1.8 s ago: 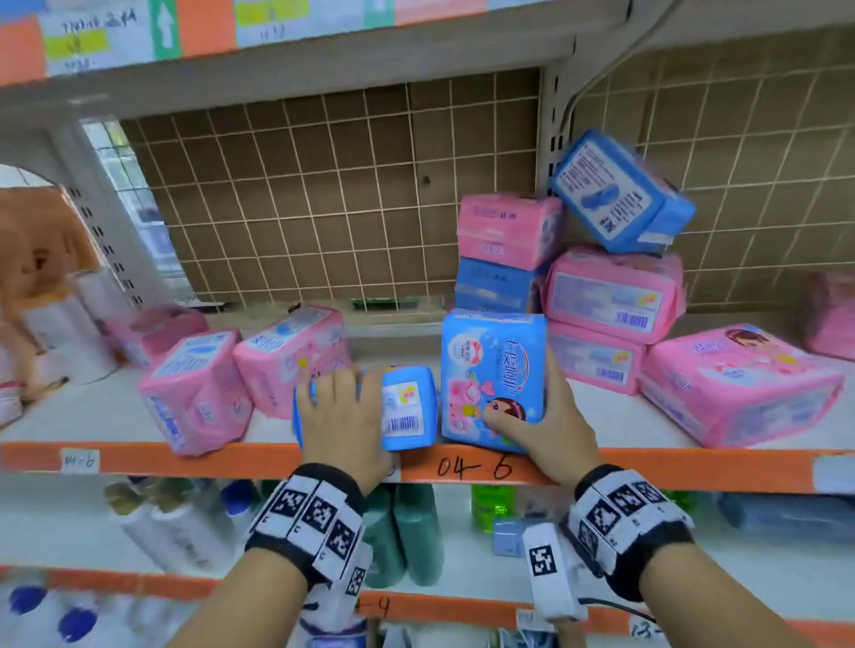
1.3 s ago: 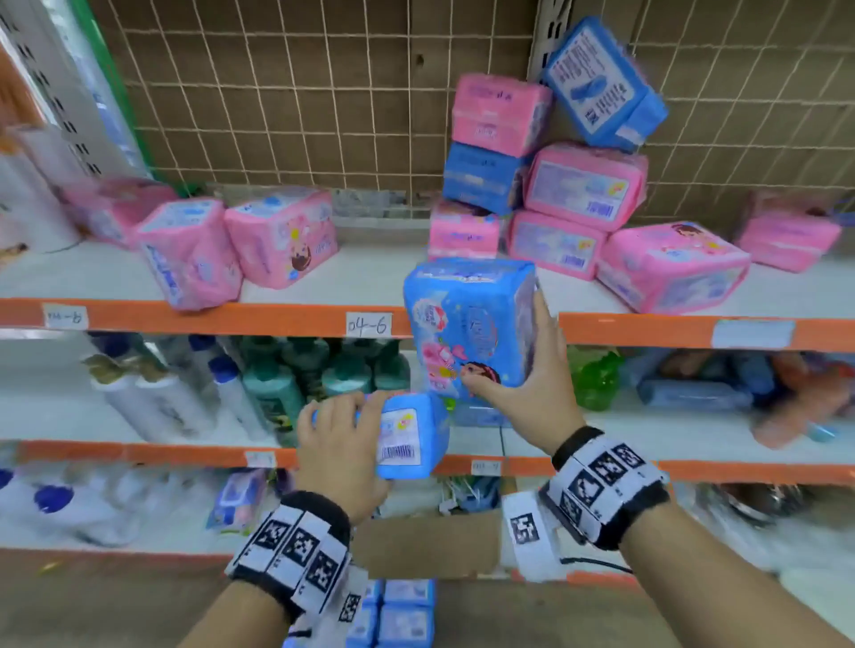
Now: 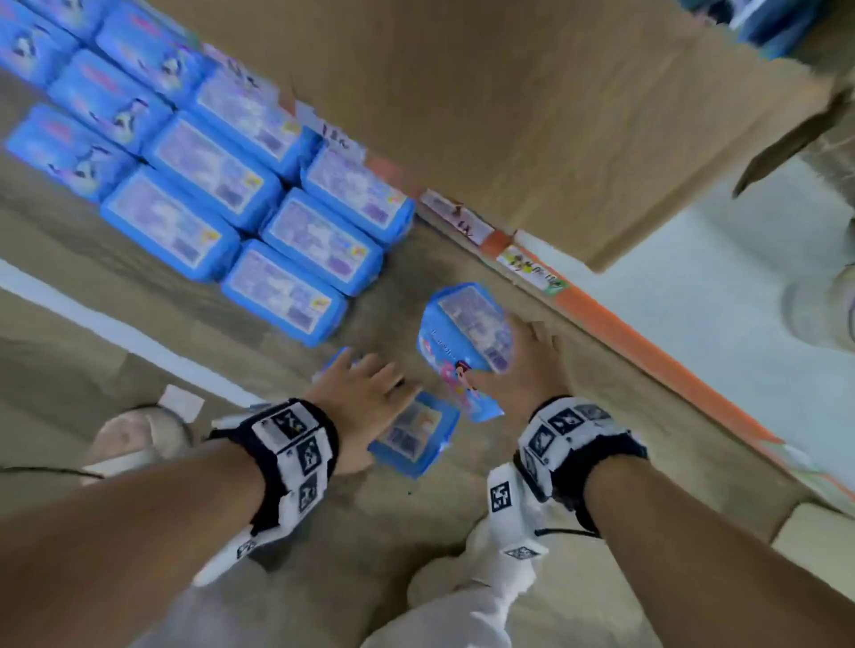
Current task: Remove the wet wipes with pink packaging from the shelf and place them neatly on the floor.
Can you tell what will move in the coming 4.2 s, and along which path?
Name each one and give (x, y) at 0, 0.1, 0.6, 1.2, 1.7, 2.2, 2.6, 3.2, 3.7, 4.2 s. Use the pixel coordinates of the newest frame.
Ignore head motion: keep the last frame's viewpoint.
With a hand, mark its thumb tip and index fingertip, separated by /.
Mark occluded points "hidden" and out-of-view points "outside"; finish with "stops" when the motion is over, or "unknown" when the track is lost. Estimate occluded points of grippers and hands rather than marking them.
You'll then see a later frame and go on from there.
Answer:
blue wet wipes pack: (394, 418) (407, 387) (420, 308) (424, 308) (434, 339) (434, 339) hidden hidden hidden hidden
blue wet wipes pack: (466, 343) (459, 319) (446, 256) (448, 255) (483, 281) (483, 281) hidden hidden hidden hidden
left hand: (371, 440)/(418, 375) (383, 399)/(433, 348) (420, 319)/(454, 273) (407, 340)/(444, 277) (448, 462)/(453, 351) unknown
right hand: (457, 373)/(497, 324) (452, 353)/(488, 298) (461, 303)/(479, 270) (447, 319)/(480, 286) (750, 347)/(706, 303) unknown

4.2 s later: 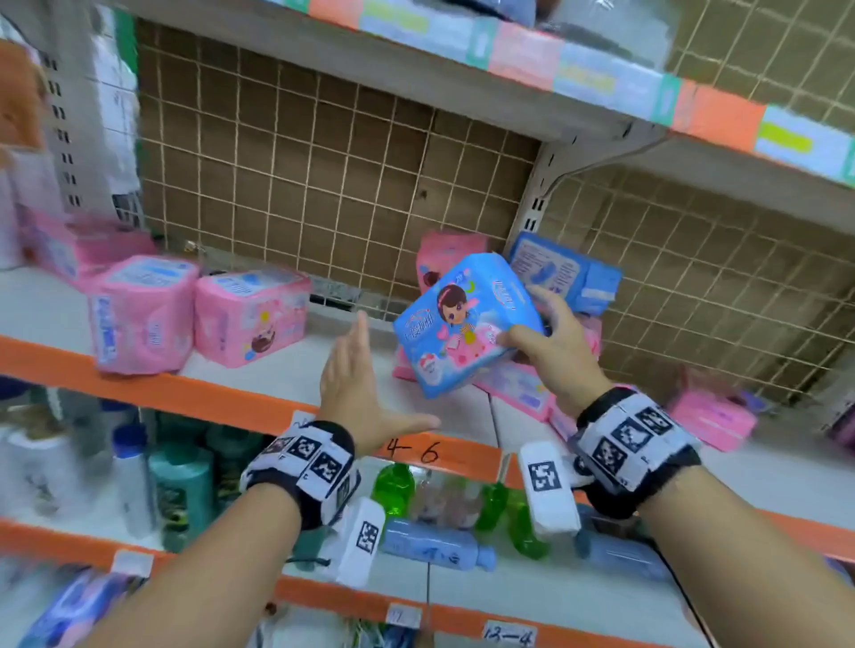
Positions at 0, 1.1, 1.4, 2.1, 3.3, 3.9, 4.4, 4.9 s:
blue wet wipes pack: (466, 322) (494, 410) (493, 409) (529, 404) (476, 396) (481, 413) (541, 445) (529, 444)
blue wet wipes pack: (564, 274) (555, 274) (572, 276) (680, 470) (572, 432) (577, 421) (641, 419) (617, 424)
left hand: (439, 419)/(360, 306) (508, 425)/(488, 358) (513, 416)/(488, 356) (654, 424)/(633, 390) (485, 423)/(447, 352) (455, 431)/(447, 373) (511, 377)/(513, 410) (520, 476)/(533, 373)
right hand: (495, 335)/(514, 289) (562, 267)/(606, 263) (594, 278)/(643, 265) (710, 537)/(780, 450) (583, 465)/(610, 422) (575, 436)/(603, 402) (550, 479)/(607, 395) (589, 410)/(606, 364)

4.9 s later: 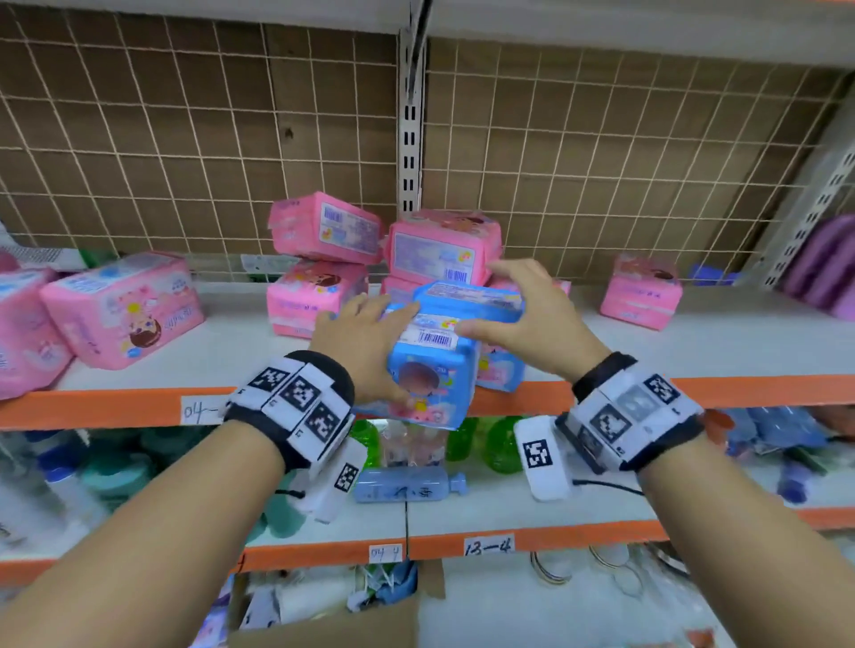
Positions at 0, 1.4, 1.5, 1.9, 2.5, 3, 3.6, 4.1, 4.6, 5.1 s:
blue wet wipes pack: (421, 370) outside outside outside outside outside outside outside outside hidden
blue wet wipes pack: (478, 327) outside outside outside outside outside outside outside outside hidden
left hand: (413, 403)/(415, 297) outside outside outside outside outside outside outside outside (73, 554)/(59, 530)
right hand: (455, 321)/(479, 268) outside outside outside outside outside outside outside outside (206, 470)/(206, 437)

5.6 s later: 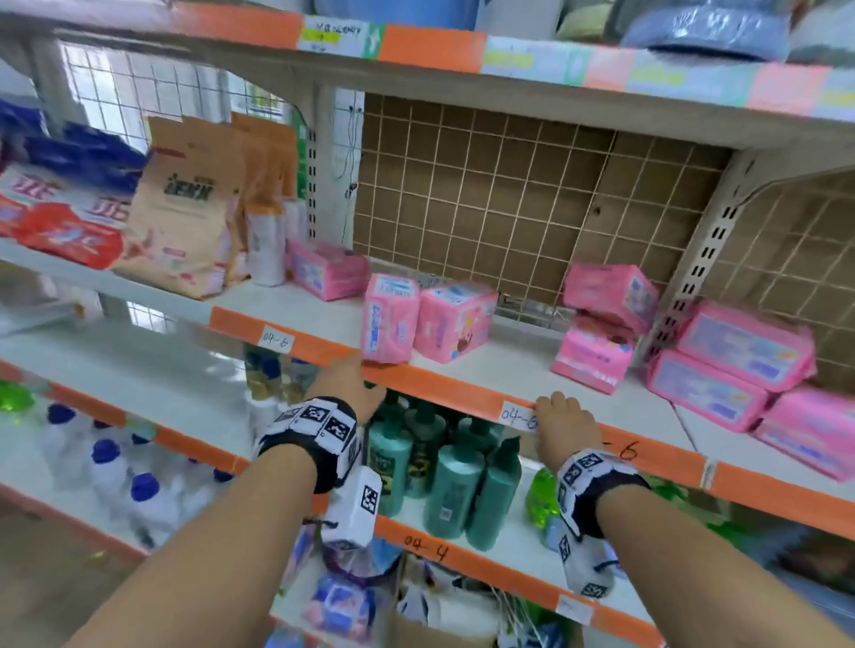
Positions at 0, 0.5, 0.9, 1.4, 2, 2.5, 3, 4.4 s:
pink wet wipes pack: (390, 318) (393, 307) (394, 311) (497, 350) (534, 384) (525, 382) (549, 360) (604, 353)
pink wet wipes pack: (454, 321) (454, 321) (454, 321) (454, 321) (454, 321) (454, 321) (467, 326) (437, 344)
left hand: (379, 383)/(369, 367) (427, 338)/(373, 281) (402, 336)/(342, 315) (472, 390)/(440, 360) (543, 413)/(548, 367) (513, 364)/(506, 361) (477, 312)/(463, 309) (403, 326)/(426, 354)
right hand: (545, 427)/(538, 406) (551, 429)/(540, 408) (502, 415)/(518, 391) (514, 340)/(540, 321) (549, 392)/(559, 355) (527, 402)/(561, 343) (526, 380)/(560, 315) (464, 371)/(465, 314)

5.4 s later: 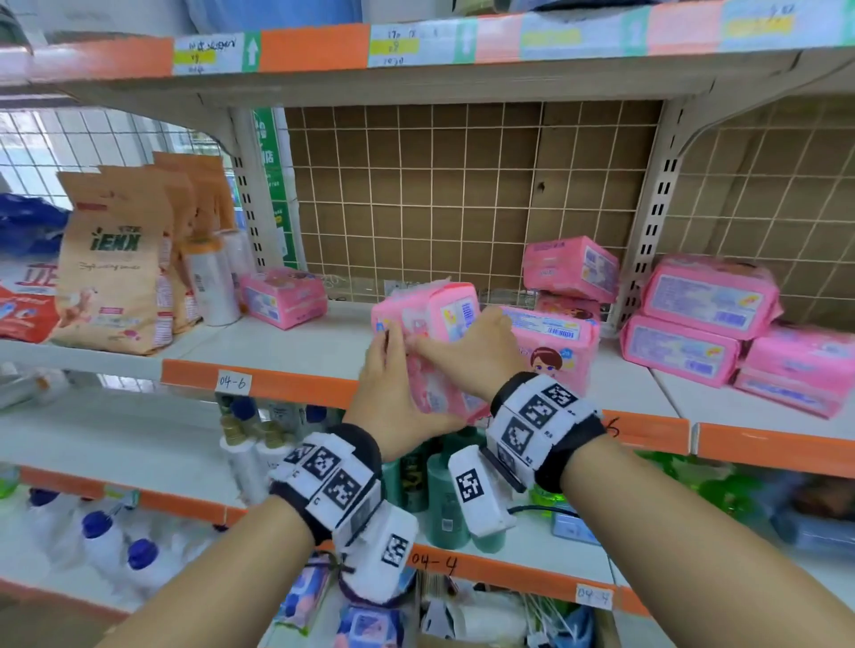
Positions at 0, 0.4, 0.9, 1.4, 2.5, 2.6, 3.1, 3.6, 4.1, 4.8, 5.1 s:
pink wet wipes pack: (548, 350) (548, 350) (517, 352) (519, 351) outside outside outside outside outside outside hidden
pink wet wipes pack: (430, 345) (408, 364) (426, 356) (442, 388) outside outside outside outside outside outside hidden
left hand: (471, 418)/(399, 316) (442, 377)/(404, 343) (433, 374)/(394, 310) (467, 424)/(413, 350) outside outside outside outside outside outside (390, 434)/(386, 411)
right hand: (402, 340)/(465, 324) (406, 339)/(417, 346) (504, 343)/(529, 300) (511, 378)/(534, 316) outside outside outside outside outside (566, 636)/(557, 621) (447, 387)/(440, 378)

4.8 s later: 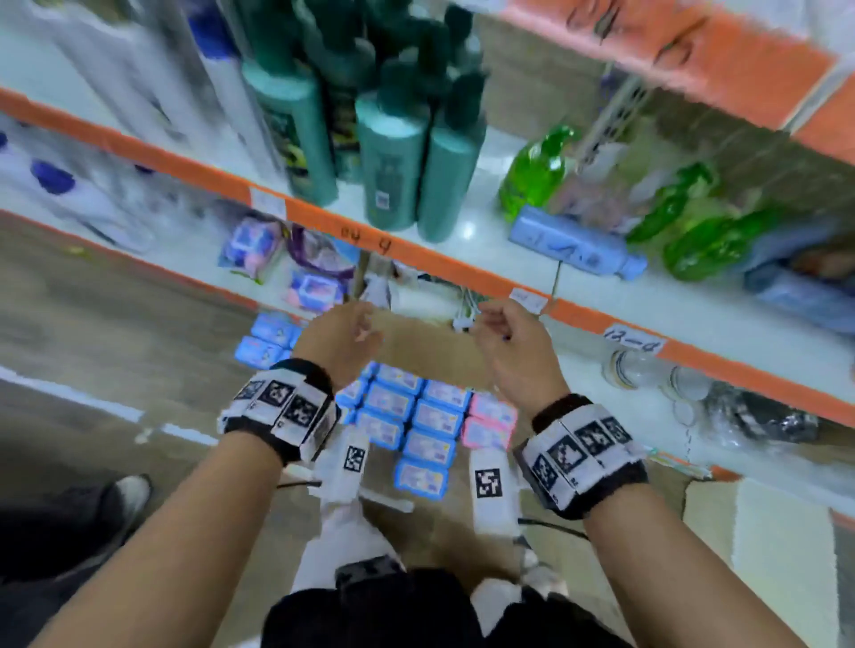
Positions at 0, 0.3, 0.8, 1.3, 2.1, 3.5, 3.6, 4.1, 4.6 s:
left hand: (375, 331)/(370, 314) outside outside outside outside unknown
right hand: (474, 321)/(472, 306) outside outside outside outside outside outside (831, 80)/outside outside

